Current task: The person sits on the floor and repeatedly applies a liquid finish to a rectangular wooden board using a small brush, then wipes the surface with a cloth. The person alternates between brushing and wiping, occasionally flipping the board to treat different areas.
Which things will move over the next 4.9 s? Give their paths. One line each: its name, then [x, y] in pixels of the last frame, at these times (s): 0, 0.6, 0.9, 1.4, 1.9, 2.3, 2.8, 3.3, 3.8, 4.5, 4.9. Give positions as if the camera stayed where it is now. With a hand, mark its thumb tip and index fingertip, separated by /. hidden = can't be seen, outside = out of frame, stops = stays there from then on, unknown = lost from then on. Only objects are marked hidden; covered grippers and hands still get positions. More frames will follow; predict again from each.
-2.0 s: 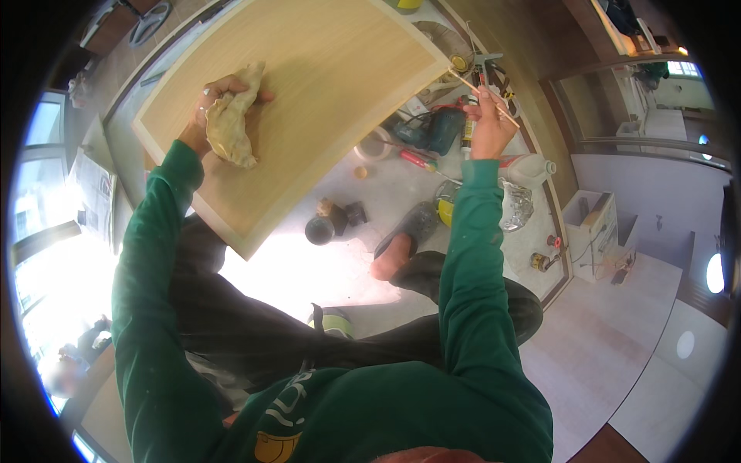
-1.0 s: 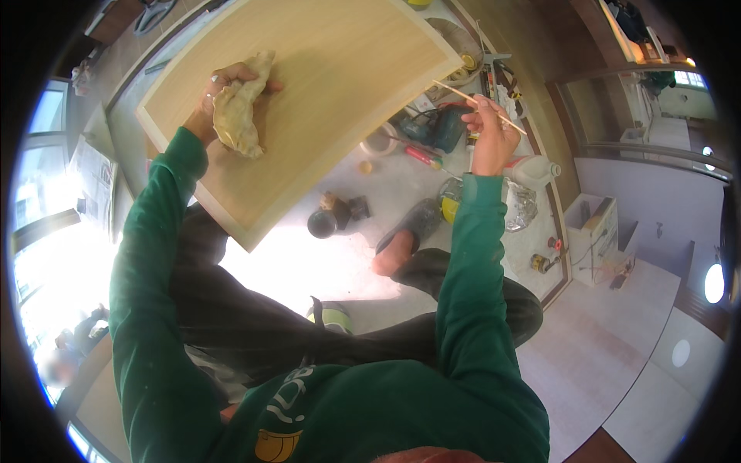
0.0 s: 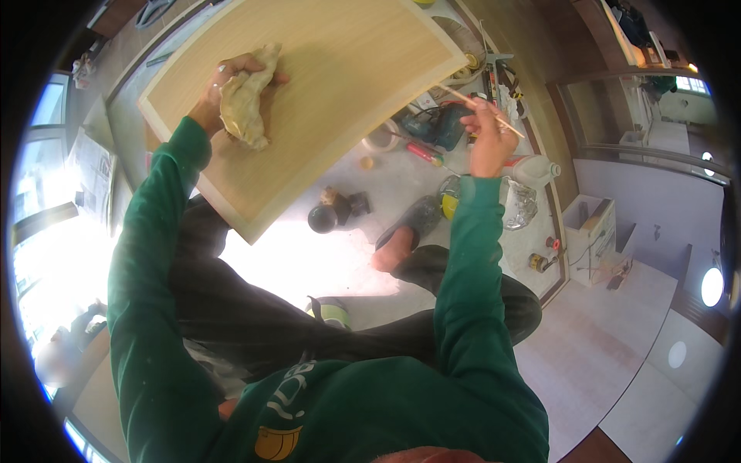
stained cream cloth: [245, 102] [189, 128] [129, 197] [114, 213] [120, 204] [131, 199] [131, 197] [245, 178] [324, 207] [328, 157] [354, 135]
thin wooden-handled brush: [479, 109] [431, 207] [391, 176] [386, 177] [384, 177] hidden hidden hidden hidden hidden hidden
left hand: [257, 63]/[275, 72] [184, 55]/[204, 56] [103, 166]/[113, 133] [99, 158]/[103, 120] [103, 153]/[112, 118] [110, 152]/[119, 118] [118, 146]/[122, 115] [203, 147]/[234, 123] [308, 80]/[294, 60] [326, 62]/[315, 40] [324, 61]/[314, 41]
right hand: [482, 104]/[477, 99] [430, 197]/[428, 193] [404, 178]/[402, 178] [391, 173]/[388, 176] [392, 174]/[387, 178] [395, 182]/[389, 184] [393, 186]/[386, 187] [394, 166]/[382, 155] [350, 185]/[348, 174] [342, 137]/[348, 135] [373, 115]/[368, 120]

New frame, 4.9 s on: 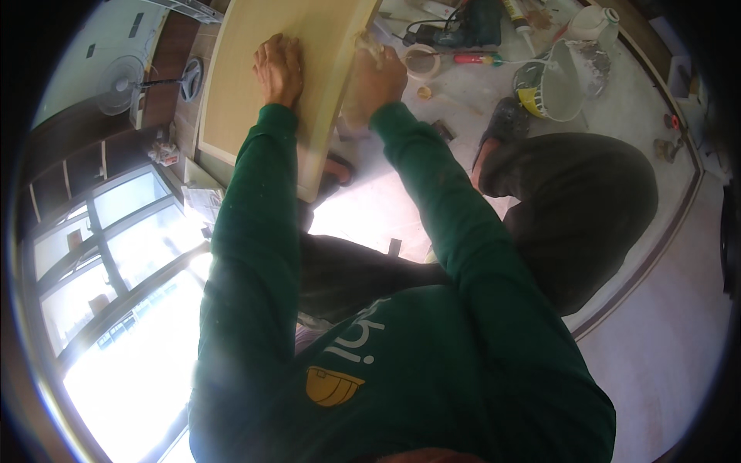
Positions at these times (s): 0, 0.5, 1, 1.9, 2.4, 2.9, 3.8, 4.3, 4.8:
stained cream cloth: [361, 75] [349, 112] [361, 184] [334, 180] [357, 193] [370, 66] [348, 118] outside [388, 20]
right hand: [361, 50]/[368, 57] [347, 92]/[355, 87] [356, 165]/[361, 155] [334, 159]/[343, 149] [356, 166]/[359, 160] [372, 34]/[382, 37] [350, 84]/[360, 87] outside outside

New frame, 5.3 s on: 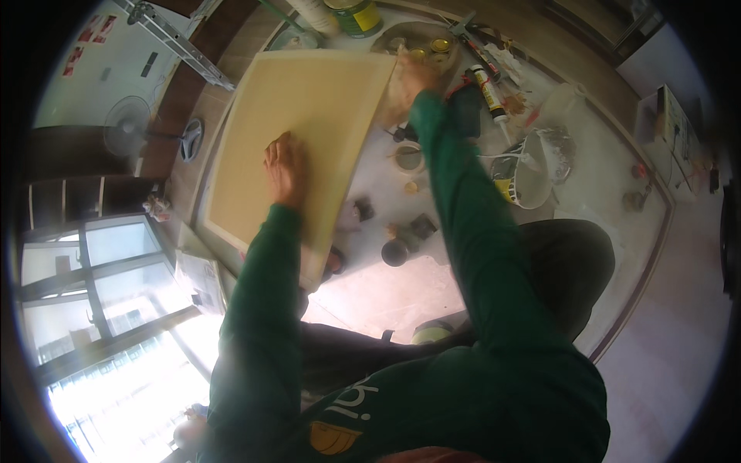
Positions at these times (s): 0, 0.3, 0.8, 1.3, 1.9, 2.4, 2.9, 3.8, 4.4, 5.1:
rectangular wooden board: [299, 141] [299, 141] [299, 141] [299, 141] [288, 150] [286, 150] [287, 150] [299, 154] [301, 152] [296, 166]
stained cream cloth: [397, 87] [489, 65] [518, 83] [450, 114] [404, 158] [406, 155] [361, 224] [453, 134] [453, 173] [506, 234]
left hand: [301, 143]/[288, 132] [292, 132]/[271, 121] outside [285, 307]/[289, 308] [252, 255]/[267, 233] [251, 260]/[267, 234] [219, 225]/[233, 216] [202, 195]/[222, 194] [195, 173]/[202, 159] [352, 248]/[355, 249]
right hand: [401, 59]/[398, 67] [491, 19]/[486, 26] [490, 49]/[488, 52] [421, 56]/[420, 70] [374, 122]/[380, 133] [378, 126]/[380, 134] [343, 180]/[337, 181] [410, 93]/[409, 109] [418, 122]/[409, 129] [522, 130]/[467, 134]

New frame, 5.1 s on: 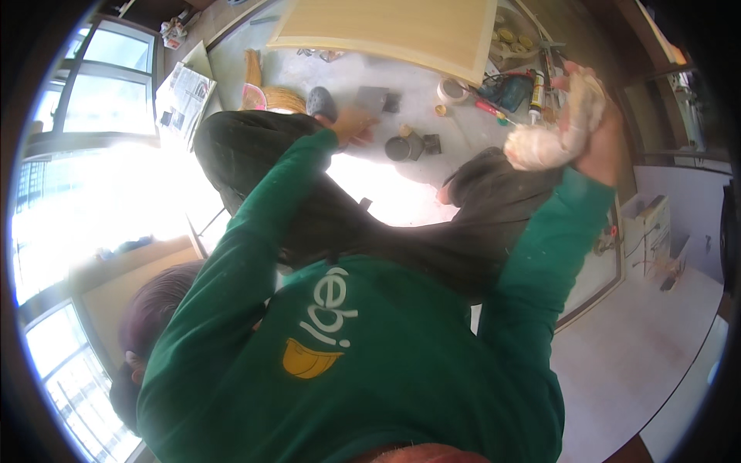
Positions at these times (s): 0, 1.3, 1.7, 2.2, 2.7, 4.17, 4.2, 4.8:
stained cream cloth: [558, 130] [551, 147] [545, 144] [455, 162] [421, 131] [371, 8] [373, 5] [384, 4]
small dark sandpaper piece: [432, 144] [438, 149] [442, 155] [462, 108] [487, 81] [490, 53] [492, 47] [497, 23]
left hand: [376, 120]/[373, 126] [434, 148]/[432, 140] [436, 151]/[434, 148] [455, 112]/[454, 100] [429, 117]/[433, 118] outside outside outside
right hand: [598, 78]/[569, 65] [580, 118]/[567, 121] [566, 110]/[553, 112] [469, 112]/[452, 113] [480, 89]/[459, 91] [491, 51]/[489, 58] [490, 49]/[488, 56] [496, 27]/[497, 36]

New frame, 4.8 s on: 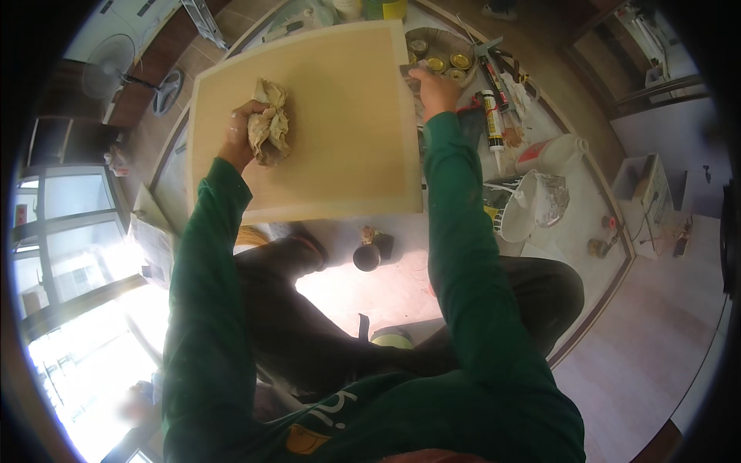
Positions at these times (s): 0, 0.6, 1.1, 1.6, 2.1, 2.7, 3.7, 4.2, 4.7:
rectangular wooden board: [308, 125] [308, 125] [301, 125] [293, 132] [296, 135] [279, 172] [299, 171] stops
stained cream cloth: [270, 122] [270, 123] [268, 124] [274, 121] [184, 244] [230, 238] [179, 226] [184, 220] [183, 206]
small dark sandpaper piece: [411, 75] [405, 38] [401, 26] [447, 203] [429, 185] [426, 181] [397, 253] hidden hidden
left hand: [264, 104]/[277, 105] [262, 105]/[275, 106] [257, 111]/[270, 112] [261, 98]/[272, 97] [158, 236]/[167, 218] [208, 219]/[217, 211] [155, 221]/[164, 202] [170, 215]/[170, 180] [176, 196]/[174, 168]
right hand: [412, 78]/[418, 84] [407, 32]/[412, 40] [401, 22]/[407, 32] [454, 179]/[454, 181] [430, 155]/[442, 152] [418, 170]/[423, 167] [391, 250]/[411, 242] [415, 204]/[407, 211] [420, 201]/[414, 201]

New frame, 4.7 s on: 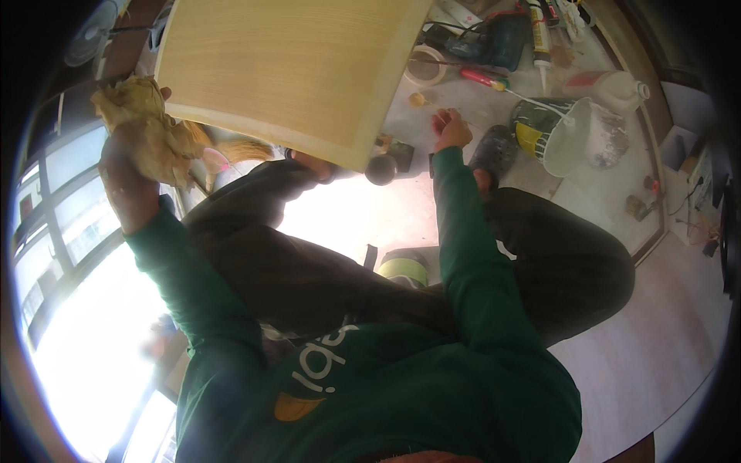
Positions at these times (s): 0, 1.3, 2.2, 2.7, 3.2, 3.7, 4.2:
stained cream cloth: [148, 130] [235, 99] [234, 104] [231, 105] [229, 109] [233, 110] [241, 112]
thin wooden-handled brush: [446, 120] [488, 104] [487, 78] [481, 120] [485, 95] [492, 119] [485, 131]
left hand: [134, 122]/[140, 91] [198, 86]/[229, 85] [202, 87]/[235, 83] [200, 86]/[237, 84] [200, 91]/[234, 88] [202, 90]/[235, 88] [226, 72]/[241, 82]
right hand: [452, 110]/[446, 109] [500, 99]/[484, 95] [500, 71]/[487, 67] [483, 111]/[470, 108] [492, 85]/[480, 81] [478, 105]/[464, 104] [473, 120]/[461, 118]

